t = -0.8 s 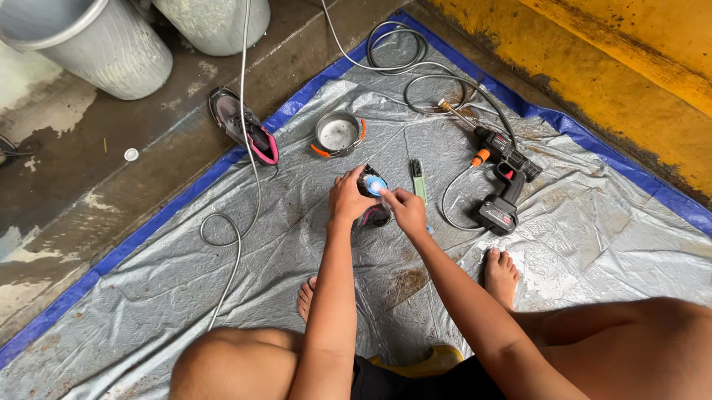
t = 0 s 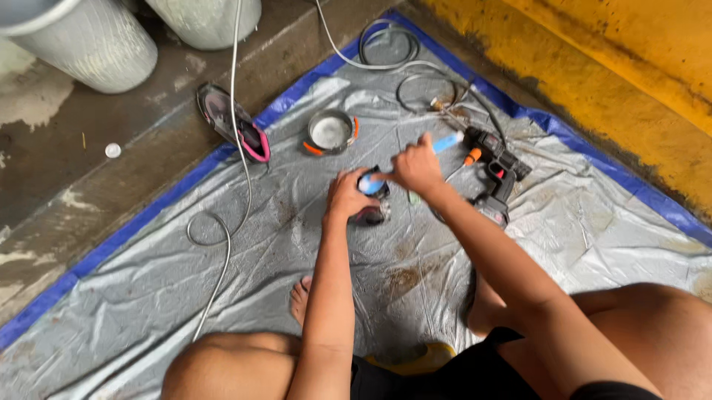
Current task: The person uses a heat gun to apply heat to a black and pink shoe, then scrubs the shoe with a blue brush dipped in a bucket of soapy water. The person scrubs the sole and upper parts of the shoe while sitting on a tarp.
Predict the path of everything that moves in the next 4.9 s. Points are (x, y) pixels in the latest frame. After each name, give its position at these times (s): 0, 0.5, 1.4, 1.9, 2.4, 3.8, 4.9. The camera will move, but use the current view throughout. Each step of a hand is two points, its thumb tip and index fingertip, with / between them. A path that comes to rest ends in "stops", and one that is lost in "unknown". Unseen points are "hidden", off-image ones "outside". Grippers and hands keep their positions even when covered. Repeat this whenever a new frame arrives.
black and pink shoe: (370, 200) (369, 205) (363, 201) stops
blue scrub brush: (409, 162) (400, 158) (420, 187) (412, 215) (398, 177) (403, 231) (393, 202)
left hand: (377, 205)/(367, 173) (376, 212)/(368, 181) (368, 203)/(352, 176) (362, 204)/(348, 171) (362, 201)/(358, 172) (344, 211)/(348, 181) (350, 212)/(357, 181)
right hand: (374, 179)/(402, 171) (365, 187)/(396, 169) (391, 204)/(411, 194) (388, 212)/(406, 214) (372, 171)/(390, 183) (390, 224)/(397, 235) (379, 193)/(389, 210)

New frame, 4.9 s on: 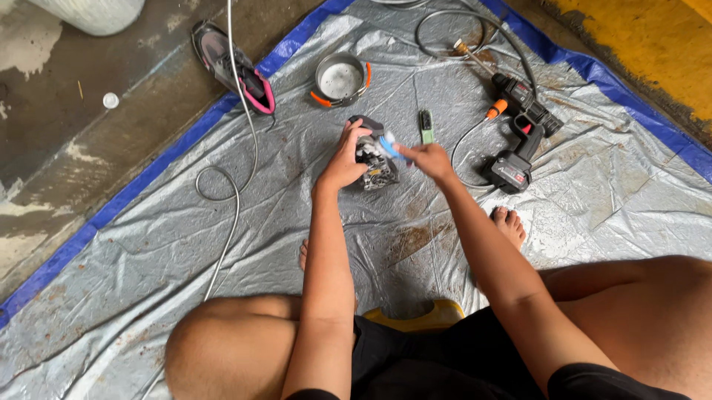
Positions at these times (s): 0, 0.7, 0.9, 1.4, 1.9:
black and pink shoe: (372, 154) (370, 154) (370, 160) (367, 168) (368, 170)
blue scrub brush: (409, 157) (436, 145) (413, 149) (393, 157) (395, 152)
left hand: (363, 167)/(371, 133) (377, 167)/(357, 117) (369, 162)/(353, 132) (371, 176)/(361, 134) (368, 182)/(363, 140)
right hand: (395, 147)/(405, 165) (401, 139)/(429, 147) (385, 139)/(408, 153) (367, 152)/(389, 160) (368, 163)/(394, 153)

